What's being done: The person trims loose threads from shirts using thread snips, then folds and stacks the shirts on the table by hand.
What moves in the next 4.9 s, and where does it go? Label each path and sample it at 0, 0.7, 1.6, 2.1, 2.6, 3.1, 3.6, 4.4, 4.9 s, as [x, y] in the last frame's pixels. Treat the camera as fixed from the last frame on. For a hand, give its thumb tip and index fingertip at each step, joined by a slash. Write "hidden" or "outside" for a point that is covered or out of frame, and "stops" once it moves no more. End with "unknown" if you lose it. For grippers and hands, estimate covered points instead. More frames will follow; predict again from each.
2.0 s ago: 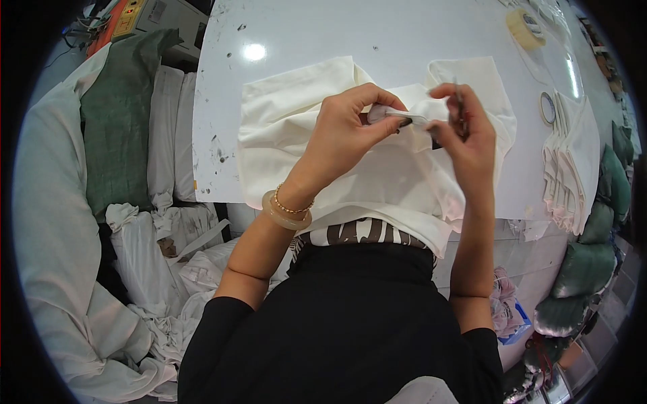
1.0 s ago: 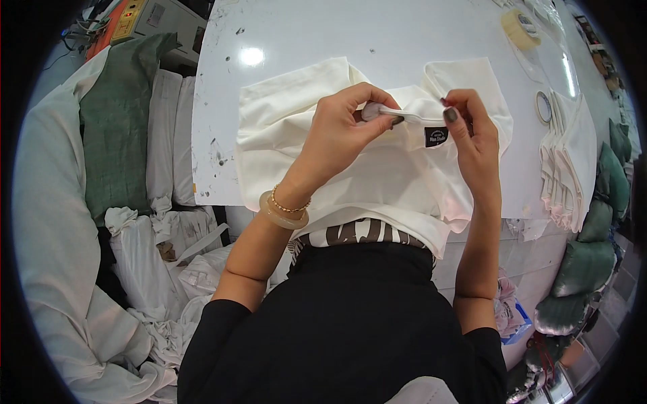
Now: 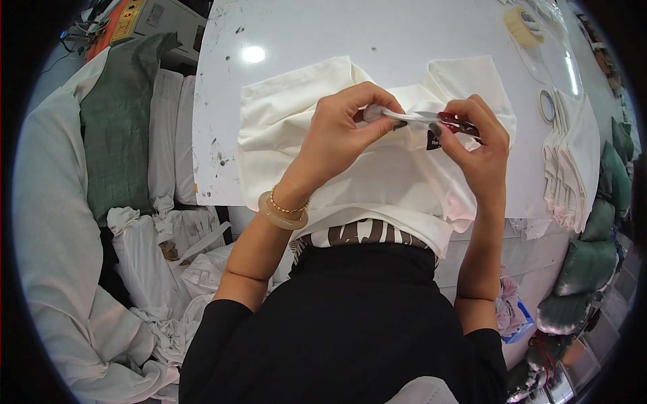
white printed T-shirt: [379, 172] [378, 173] [379, 170] [382, 152] [375, 159] [382, 168] [376, 147] [376, 147] [389, 119]
red thread snips: [447, 121] [439, 119] [440, 114] [458, 118] [470, 122] [460, 124] [506, 85] [457, 87] [521, 49]
left hand: [388, 122]/[394, 112] [397, 120]/[396, 109] [396, 116]/[397, 107] [317, 54]/[319, 45] [334, 50]/[348, 70] [338, 135]/[346, 123] [331, 52]/[324, 51] [312, 68]/[315, 55] [344, 17]/outside
right hand: [440, 126]/[450, 118] [429, 124]/[442, 116] [427, 119]/[441, 113] [497, 98]/[497, 105] [456, 128]/[447, 122] [449, 143]/[447, 133] [485, 91]/[484, 93] [436, 103]/[445, 97] [499, 50]/[495, 44]

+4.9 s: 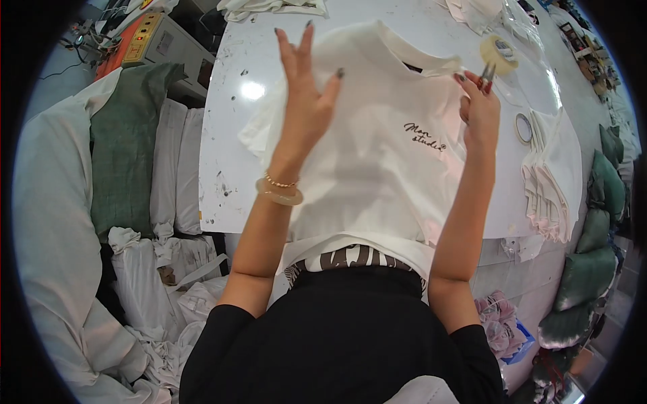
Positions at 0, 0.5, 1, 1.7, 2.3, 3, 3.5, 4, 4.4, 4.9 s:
white printed T-shirt: [372, 157] [339, 150] [330, 145] [317, 148] [321, 153] [372, 163] [374, 162] [351, 168] [348, 173] [346, 185]
red thread snips: [486, 80] [485, 143] [489, 145] [492, 145] [509, 133] [418, 116] [427, 119] [358, 137] [355, 130] [315, 164]
left hand: [331, 72]/[309, 29] [212, 108]/[208, 110] [215, 138]/[209, 112] [188, 130]/[203, 123] [218, 140]/[217, 130] [368, 244]/[382, 237] [316, 193]/[312, 167] [303, 196]/[302, 179] [288, 181]/[292, 180] [282, 178]/[286, 180]
right hand: [467, 85]/[464, 80] [481, 144]/[486, 128] [488, 147]/[491, 129] [489, 145]/[493, 129] [506, 137]/[515, 124] [406, 116]/[402, 117] [417, 122]/[421, 129] [355, 148]/[353, 138] [353, 139]/[354, 134] [320, 168]/[319, 156]

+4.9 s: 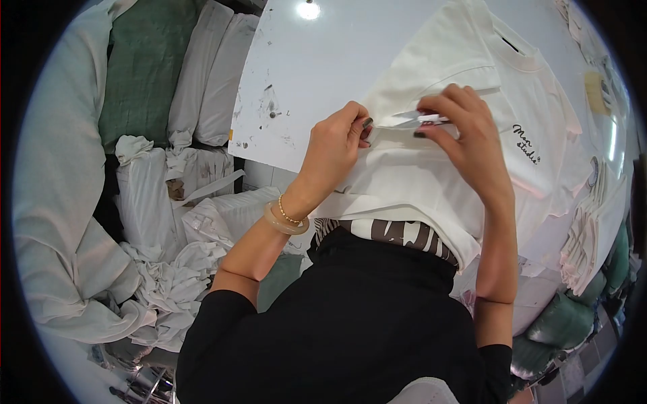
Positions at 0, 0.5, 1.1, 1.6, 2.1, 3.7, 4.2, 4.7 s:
white printed T-shirt: [440, 157] [430, 165] [446, 144] [462, 158] [456, 155] stops
red thread snips: [420, 119] [394, 123] [498, 134] [510, 142] [488, 145] hidden [478, 123] [478, 122]
left hand: [361, 118]/[365, 122] [359, 118]/[364, 121] [219, 105]/[207, 84] [451, 141]/[455, 126] [447, 118]/[438, 114] [443, 111]/[435, 108] [442, 107]/[439, 108] [445, 111]/[438, 107]
right hand: [425, 127]/[429, 111] [398, 127]/[404, 118] [483, 133]/[487, 127] [480, 131]/[473, 137] [478, 150]/[493, 128] unknown

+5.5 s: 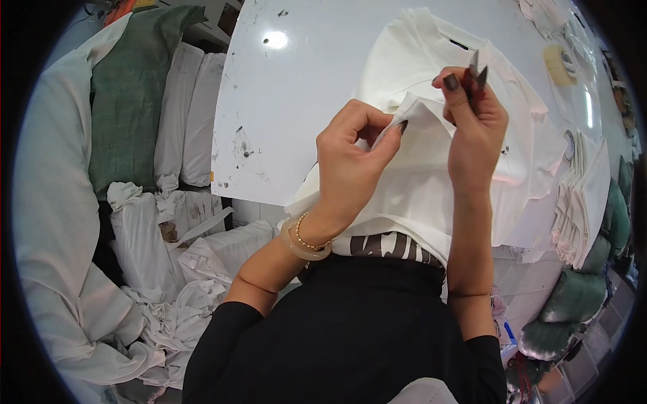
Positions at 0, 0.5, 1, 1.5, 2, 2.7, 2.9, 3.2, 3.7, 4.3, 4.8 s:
white printed T-shirt: [425, 151] [403, 136] [437, 145] [456, 143] [463, 150] [470, 154] [467, 154] [481, 156] [470, 150] [457, 147] [470, 154]
red thread snips: [475, 80] [510, 112] [560, 188] [558, 193] [571, 207] [555, 213] [556, 201] [537, 200] [486, 199] [551, 189] [537, 202]
left hand: [396, 130]/[391, 128] [256, 91]/[252, 91] [366, 137]/[376, 112] [410, 172]/[430, 143] [414, 171]/[435, 144] [576, 355]/[571, 360] [569, 352]/[567, 361] [567, 356]/[563, 365] [571, 343]/[567, 356] [547, 357]/[540, 361] [523, 239]/[529, 237]
right hand: [434, 90]/[432, 77] [493, 106]/[490, 112] [553, 182]/[550, 184] [551, 189]/[546, 191] [565, 198]/[564, 192] [550, 205]/[545, 204] [549, 195]/[543, 197] [546, 153]/[549, 144] [481, 201]/[477, 196] [539, 182]/[541, 180] [535, 194]/[536, 189]

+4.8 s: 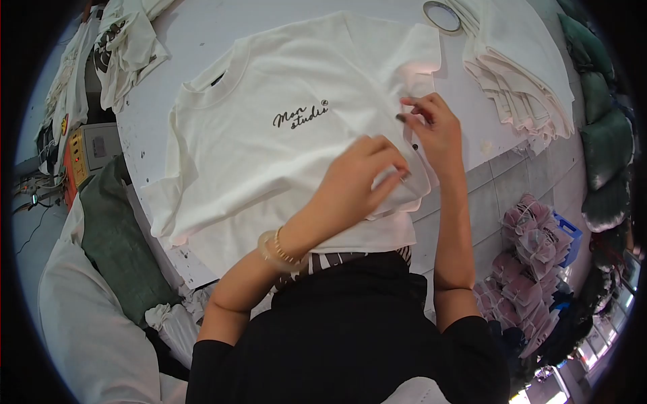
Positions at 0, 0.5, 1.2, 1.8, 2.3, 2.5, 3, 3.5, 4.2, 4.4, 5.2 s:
white printed T-shirt: [288, 151] [295, 151] [292, 148] [276, 165] [291, 169] [297, 170] [261, 168] [272, 174] [234, 203] [228, 192] [259, 145]
red thread snips: [425, 116] [462, 111] [436, 73] [405, 105] [418, 127] [420, 130] [361, 132] [436, 119] [524, 62] [525, 16] [454, 93]
left hand: [399, 187]/[405, 179] [393, 128]/[392, 98] [383, 138]/[381, 100] [321, 141]/[299, 127] [304, 111]/[318, 128] [306, 112]/[323, 132] [308, 110]/[322, 122] [166, 235]/[175, 243] [118, 263]/[117, 252] [93, 254]/[91, 243] [165, 249]/[160, 239]
right hand: [415, 111]/[411, 105] [441, 107]/[441, 113] [412, 79]/[417, 78] [388, 119]/[389, 110] [399, 140]/[398, 141] [399, 144]/[400, 145] [350, 119]/[353, 105] [418, 120]/[419, 129] [497, 47]/[499, 53] outside [440, 98]/[432, 85]

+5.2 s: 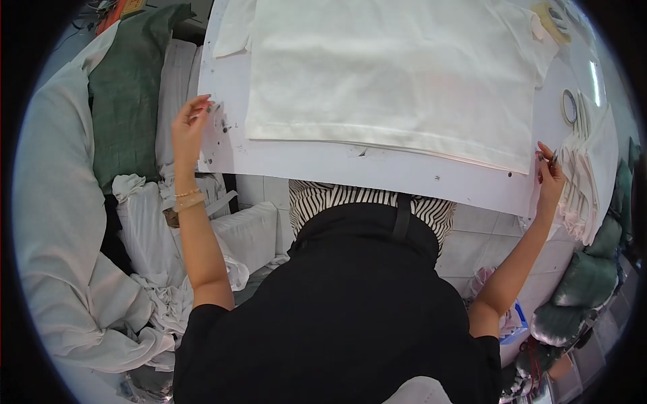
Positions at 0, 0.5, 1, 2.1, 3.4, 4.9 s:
white printed T-shirt: [389, 76] [382, 72] [384, 52] [400, 45] [364, 51] [364, 51]
red thread snips: [552, 162] [539, 150] [545, 120] [551, 124] hidden hidden
left hand: [204, 109]/[205, 95] [237, 124]/[248, 100] [244, 85]/[250, 83] [236, 91]/[243, 84] [610, 159]/[593, 152] unknown
right hand: [542, 157]/[542, 144] [532, 152]/[528, 139] [538, 118]/[537, 122] [536, 128]/[532, 121] [605, 214]/[597, 204] unknown

